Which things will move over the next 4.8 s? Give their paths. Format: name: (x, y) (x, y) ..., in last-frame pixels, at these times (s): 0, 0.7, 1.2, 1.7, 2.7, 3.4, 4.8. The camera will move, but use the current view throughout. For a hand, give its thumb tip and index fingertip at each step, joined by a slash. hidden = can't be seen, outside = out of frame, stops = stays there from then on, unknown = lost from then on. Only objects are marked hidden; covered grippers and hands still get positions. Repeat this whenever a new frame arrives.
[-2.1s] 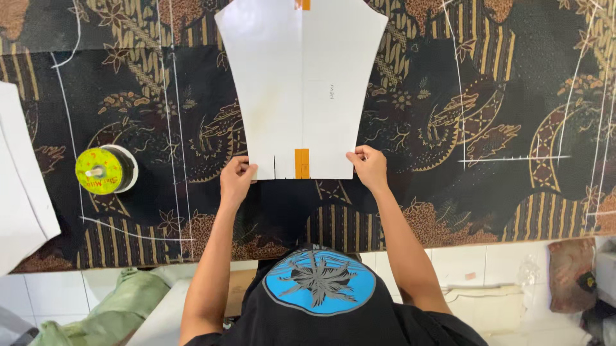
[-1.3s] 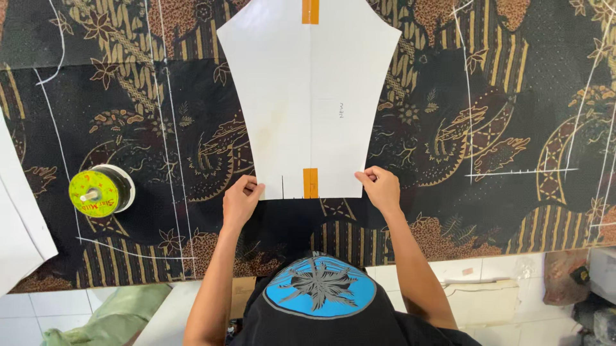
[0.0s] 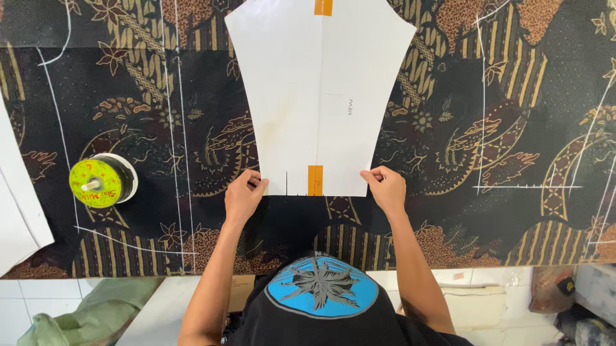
white paper sleeve pattern with orange tape: (321, 77) (319, 78) (318, 76) (288, 76) (316, 76) stops
left hand: (267, 182)/(260, 180) (311, 164)/(309, 144) (313, 161)/(314, 140) (308, 165)/(302, 143) (295, 156)/(288, 139) (258, 156)/(252, 160) (260, 158)/(253, 157)
right hand: (363, 173)/(369, 176) (361, 173)/(368, 176) (364, 167)/(367, 166) (302, 176)/(304, 146) (363, 161)/(369, 165) stops

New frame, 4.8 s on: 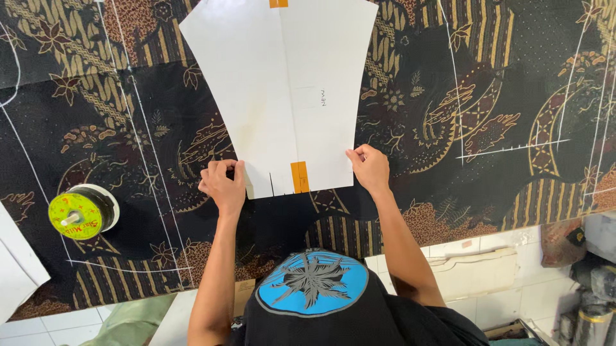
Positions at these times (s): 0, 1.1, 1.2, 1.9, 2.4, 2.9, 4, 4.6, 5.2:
white paper sleeve pattern with orange tape: (287, 73) (287, 77) (287, 76) (239, 74) (252, 75) (257, 72) (261, 71) (282, 67) (284, 68)
left hand: (242, 164)/(235, 165) (294, 155)/(291, 134) (294, 155)/(292, 134) (288, 161)/(277, 144) (288, 158)/(281, 137) (291, 156)/(285, 134) (292, 153)/(289, 132) stops
right hand: (349, 152)/(354, 158) (333, 153)/(346, 121) (336, 153)/(348, 120) (275, 186)/(263, 151) (287, 171)/(280, 138) (292, 164)/(286, 131) (301, 162)/(298, 128) (339, 148)/(352, 153) (339, 148)/(350, 153)

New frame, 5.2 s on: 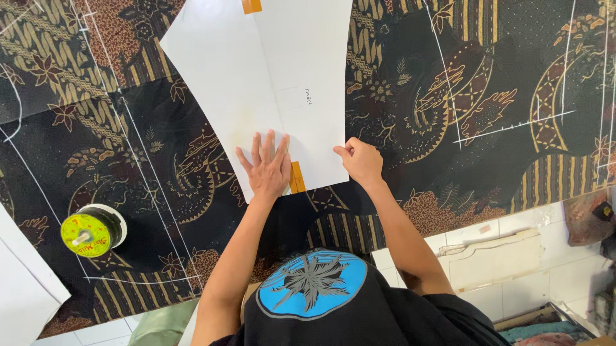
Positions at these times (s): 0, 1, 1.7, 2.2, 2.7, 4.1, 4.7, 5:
white paper sleeve pattern with orange tape: (270, 75) (271, 77) (236, 79) (241, 78) (271, 73) (272, 61) stops
left hand: (286, 155)/(286, 137) (289, 155)/(286, 134) (281, 158)/(271, 144) (289, 159)/(280, 140) (290, 154)/(283, 133) outside stops
right hand: (335, 149)/(346, 153) (323, 150)/(330, 119) (274, 177)/(259, 145) (281, 167)/(272, 135) (339, 140)/(348, 114) (286, 38)/(294, 1) stops

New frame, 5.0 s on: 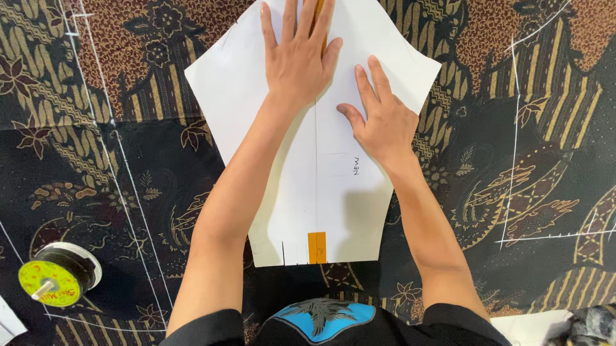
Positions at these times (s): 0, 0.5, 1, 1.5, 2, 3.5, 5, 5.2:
white paper sleeve pattern with orange tape: (316, 130) (316, 129) (318, 127) (319, 128) (320, 131) (317, 211) (312, 220) (312, 219)
left hand: (337, 39)/outside (336, 37)/outside (339, 37)/outside (339, 37)/outside (317, 139)/(318, 114) (236, 266)/(234, 262) (257, 265)/(250, 265) (257, 263)/(250, 264)
right hand: (340, 108)/(359, 70) (342, 103)/(359, 71) (345, 100)/(360, 69) (346, 99)/(361, 70) (355, 98)/(371, 71) (372, 252)/(383, 254) (367, 255)/(377, 257) (367, 255)/(376, 257)

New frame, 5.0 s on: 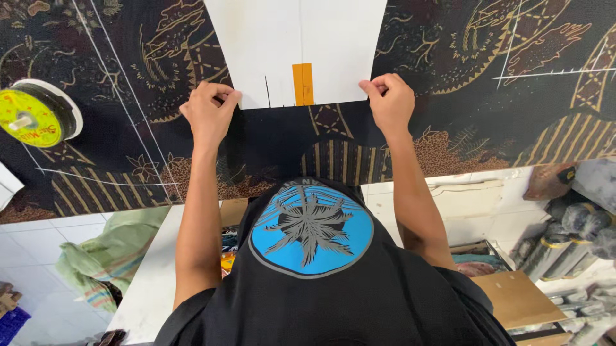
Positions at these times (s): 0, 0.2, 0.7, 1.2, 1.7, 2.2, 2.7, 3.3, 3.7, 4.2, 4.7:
white paper sleeve pattern with orange tape: (299, 34) (299, 32) (298, 28) outside outside (300, 36) (301, 36) (301, 27) outside outside outside

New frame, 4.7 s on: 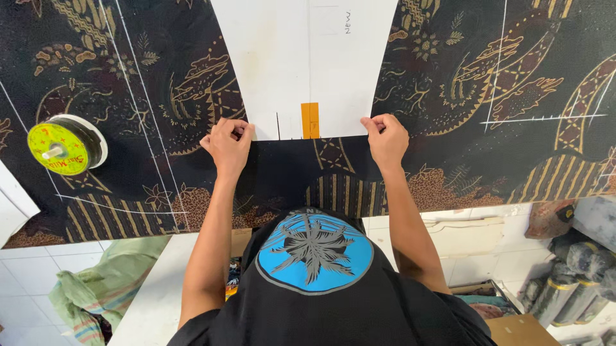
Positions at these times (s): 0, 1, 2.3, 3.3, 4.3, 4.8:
white paper sleeve pattern with orange tape: (309, 40) (312, 79) (300, 49) (307, 84) (308, 66) (309, 48)

